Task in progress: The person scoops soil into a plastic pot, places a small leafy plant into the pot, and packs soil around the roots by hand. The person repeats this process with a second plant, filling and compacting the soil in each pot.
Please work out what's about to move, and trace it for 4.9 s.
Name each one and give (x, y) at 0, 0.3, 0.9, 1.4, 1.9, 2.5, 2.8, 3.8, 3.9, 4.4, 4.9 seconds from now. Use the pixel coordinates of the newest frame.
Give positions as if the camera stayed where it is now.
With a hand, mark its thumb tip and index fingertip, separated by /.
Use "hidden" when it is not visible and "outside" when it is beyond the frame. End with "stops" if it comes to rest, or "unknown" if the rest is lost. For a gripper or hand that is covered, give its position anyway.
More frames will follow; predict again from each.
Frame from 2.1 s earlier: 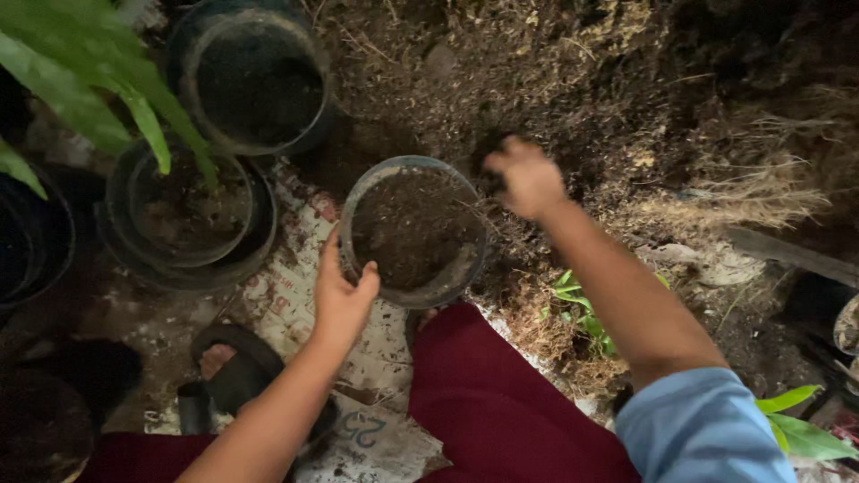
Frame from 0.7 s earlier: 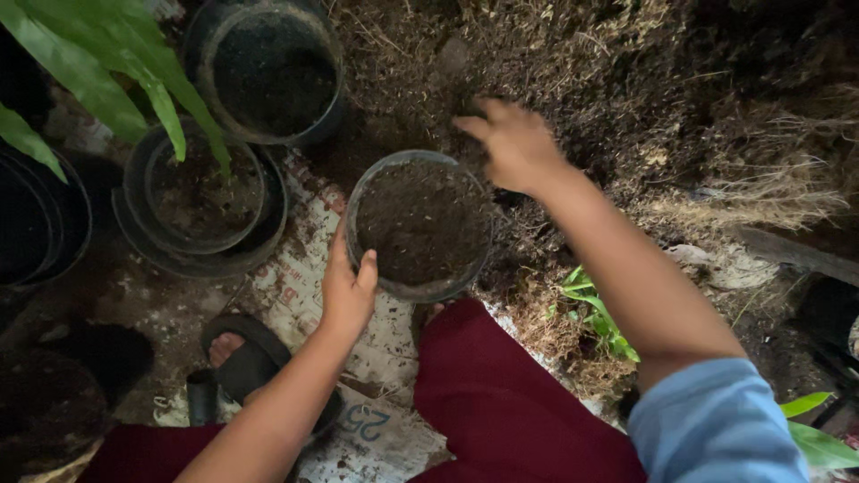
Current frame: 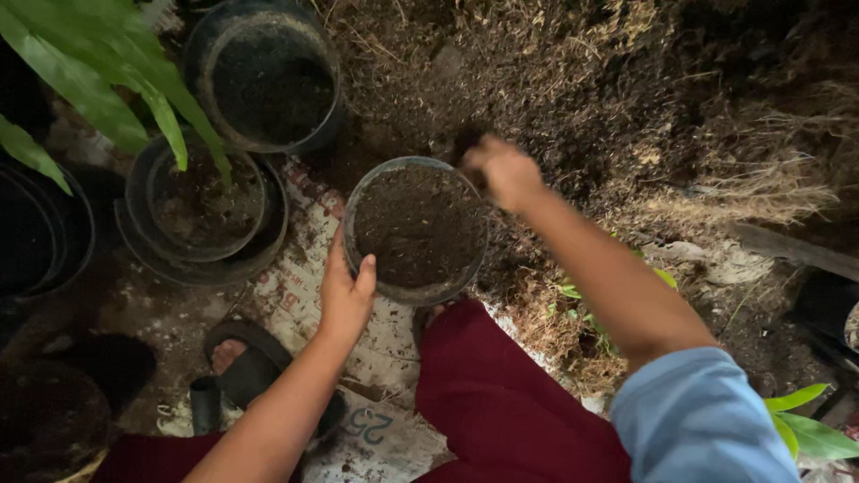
round plastic pot with soil: (416, 229) (429, 227) (492, 162) stops
left hand: (371, 256)/(345, 219) (382, 268)/(361, 220) (451, 201)/(423, 153) (443, 200)/(409, 170) (399, 252)/(380, 228) (432, 193)/(418, 165) (433, 197)/(400, 145) (464, 203)/(470, 158) (463, 204)/(469, 163) (459, 209)/(465, 175) (469, 205)/(473, 168)
right hand: (485, 182)/(462, 159) (493, 206)/(475, 164) (470, 216)/(465, 158) (506, 163)/(520, 112) (533, 178)/(545, 159) (461, 201)/(449, 148) (501, 210)/(478, 192) (497, 223)/(484, 209) (509, 209)/(496, 195) (493, 177)/(491, 142) (680, 132)/(682, 135)

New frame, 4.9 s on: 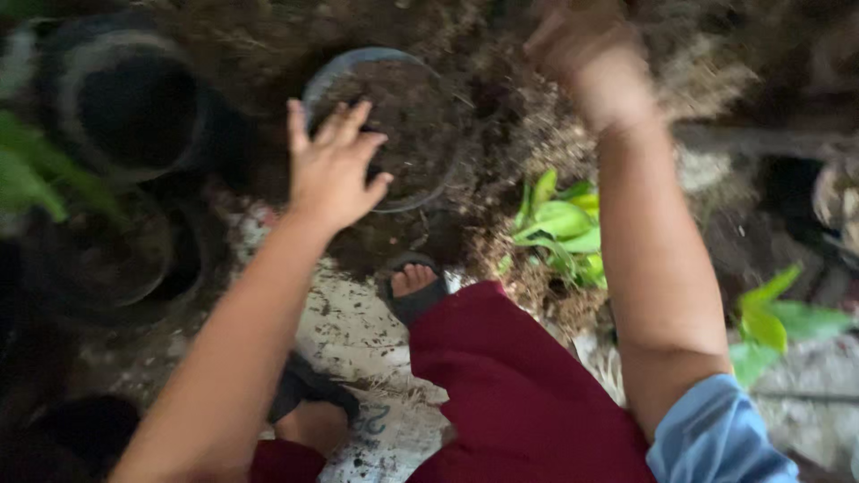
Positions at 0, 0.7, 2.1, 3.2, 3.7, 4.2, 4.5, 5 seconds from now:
large lime-green leafy plant: hidden (628, 257) (626, 264) (665, 280) (758, 292) (627, 212) (557, 182) (540, 181)
small broad-leaved plant: hidden hidden hidden (635, 276) (710, 289) (587, 254) (499, 224) (406, 225)
left hand: (384, 180)/(377, 141) (487, 277)/(494, 246) (473, 297)/(481, 266) (494, 303)/(500, 272) (499, 297)/(509, 264) (524, 280)/(525, 244) (470, 258)/(462, 223) (407, 249)/(404, 223)
right hand: (548, 47)/(552, 49) (580, 298)/(577, 289) (587, 294)/(608, 294) (608, 313)/(615, 290) (694, 326)/(695, 303) (556, 283)/(566, 227) (510, 281)/(516, 208) (507, 248)/(490, 229)

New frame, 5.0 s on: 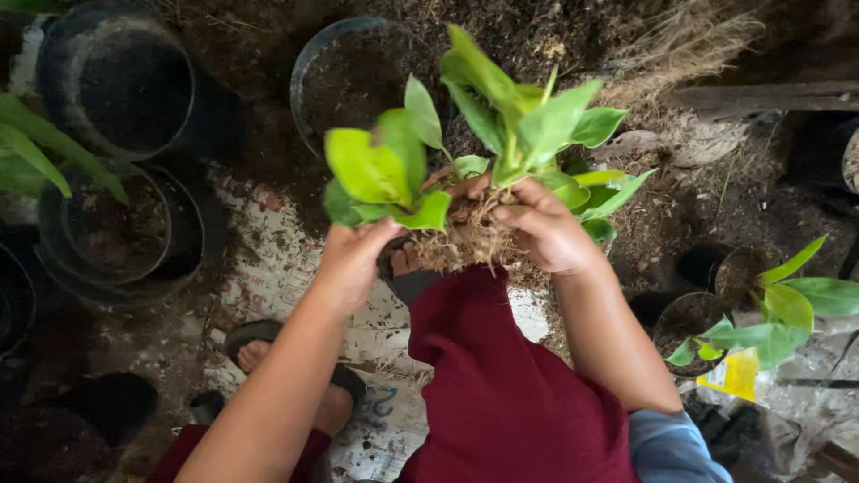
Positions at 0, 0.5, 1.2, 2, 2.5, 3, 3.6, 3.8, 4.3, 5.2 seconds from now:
large lime-green leafy plant: (517, 134) (560, 100) outside outside (361, 60) (344, 72) (272, 97) (269, 98) (296, 93) (375, 75)
small broad-leaved plant: (380, 181) (385, 213) (506, 237) stops
small narrow-leaved seedling: hidden hidden hidden hidden hidden outside (365, 17) (362, 23) (450, 11) (622, 193)
left hand: (396, 219)/(394, 195) (408, 249)/(409, 236) (492, 250)/(484, 200) (366, 127)/(358, 129) (337, 129)/(260, 70) (360, 128)/(336, 95) (325, 130)/(299, 114) (326, 131)/(306, 123) (329, 127)/(301, 111) (374, 113)/(360, 100)
right hand: (495, 213)/(476, 195) (525, 173)/(510, 148) (338, 11)/outside (359, 36)/(337, 5) (376, 116)/(364, 90) (360, 130)/(356, 112) (399, 40)/(396, 23) (357, 31)/(386, 42) (430, 63)/(450, 30) (612, 228)/(615, 215)

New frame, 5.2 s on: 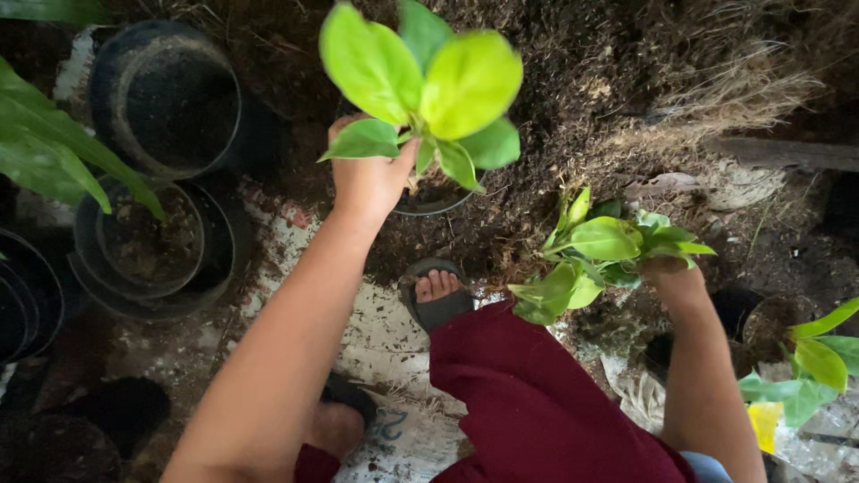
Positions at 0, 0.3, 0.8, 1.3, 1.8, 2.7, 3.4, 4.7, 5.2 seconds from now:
large lime-green leafy plant: (419, 107) (423, 110) (410, 110) (394, 110) (395, 110) (393, 111) (379, 126) (387, 114) (388, 111)
left hand: (414, 144)/(401, 131) (412, 142)/(403, 126) (406, 144)/(393, 136) (402, 139)/(385, 126) (405, 142)/(381, 129) (399, 145)/(381, 128) (392, 164)/(371, 140) (398, 150)/(378, 136) (397, 150)/(380, 139)
right hand: (640, 267)/(643, 253) (684, 233)/(700, 226) (479, 196)/(501, 114) (495, 183)/(492, 132) (515, 88)/(520, 11) (647, 10)/outside (435, 56)/(408, 18) (505, 144)/(504, 91) (454, 175)/(454, 124)

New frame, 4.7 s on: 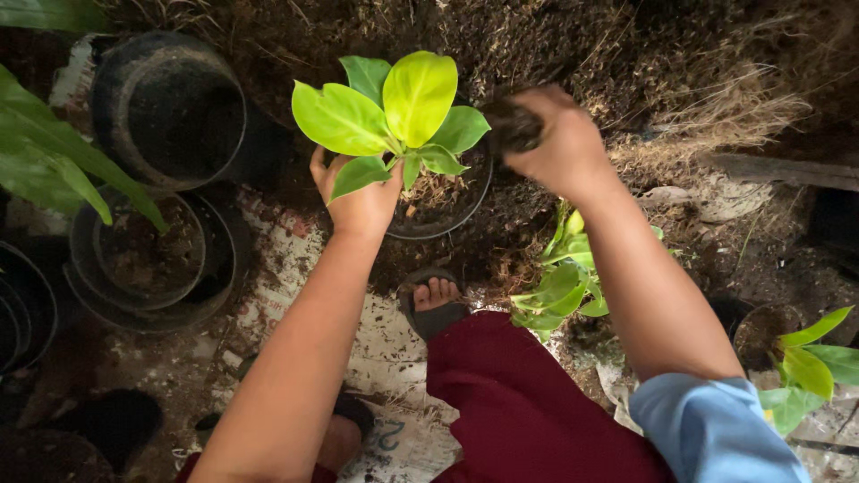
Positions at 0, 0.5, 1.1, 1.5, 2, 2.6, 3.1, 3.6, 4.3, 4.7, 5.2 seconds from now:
large lime-green leafy plant: (392, 127) (393, 124) (395, 123) (396, 122) (398, 125) (400, 130) (403, 132) (415, 143) (409, 123) stops
left hand: (402, 162)/(382, 148) (401, 162)/(384, 151) (403, 160)/(386, 150) (404, 160)/(388, 148) (402, 161)/(388, 146) (405, 164)/(392, 144) (410, 166)/(397, 143) (416, 202)/(408, 159) (406, 230)/(397, 182) (371, 263)/(343, 222) (384, 263)/(361, 227)
right hand: (507, 158)/(507, 106) (458, 188)/(459, 138) (479, 235)/(495, 186) (456, 262)/(455, 226) (472, 250)/(464, 226) (440, 171)/(436, 129) (424, 204)/(416, 147) (416, 228)/(416, 142) (482, 199)/(491, 153) (434, 259)/(393, 236) (446, 268)/(418, 243)

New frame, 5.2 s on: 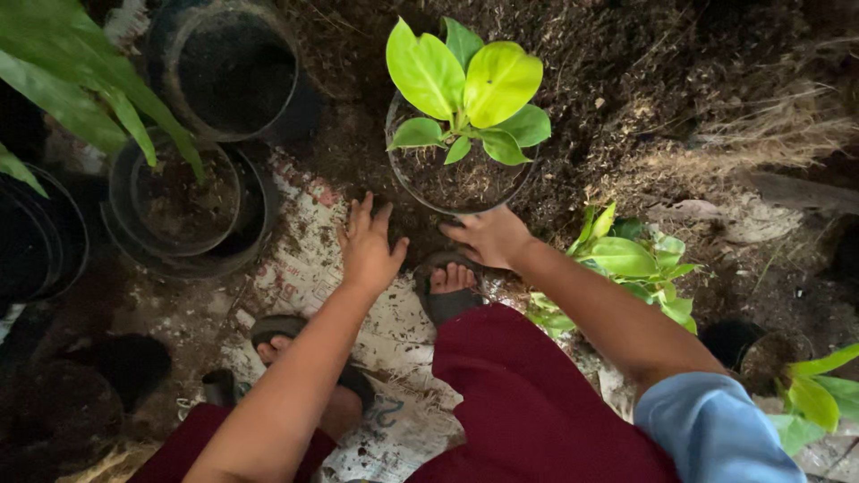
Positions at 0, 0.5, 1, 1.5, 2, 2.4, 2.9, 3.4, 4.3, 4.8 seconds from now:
large lime-green leafy plant: (463, 102) (463, 102) (463, 102) (463, 102) (463, 102) (463, 102) (463, 102) (463, 102) (454, 126) (452, 124)
left hand: (404, 241)/(386, 203) (395, 223)/(374, 182) (422, 229)/(412, 190) (434, 206)/(417, 144) (431, 204)/(422, 155) (416, 197)/(386, 136) (413, 198)/(389, 136) (440, 158)/(423, 129) (439, 180)/(434, 142) (434, 138)/(433, 109)
right hand: (465, 254)/(440, 225) (505, 231)/(495, 212) (507, 225)/(495, 186) (458, 207)/(447, 161) (459, 197)/(445, 159) (424, 249)/(415, 176) (419, 222)/(406, 150) (473, 166)/(483, 133) (458, 179)/(468, 137) (454, 185)/(460, 138)

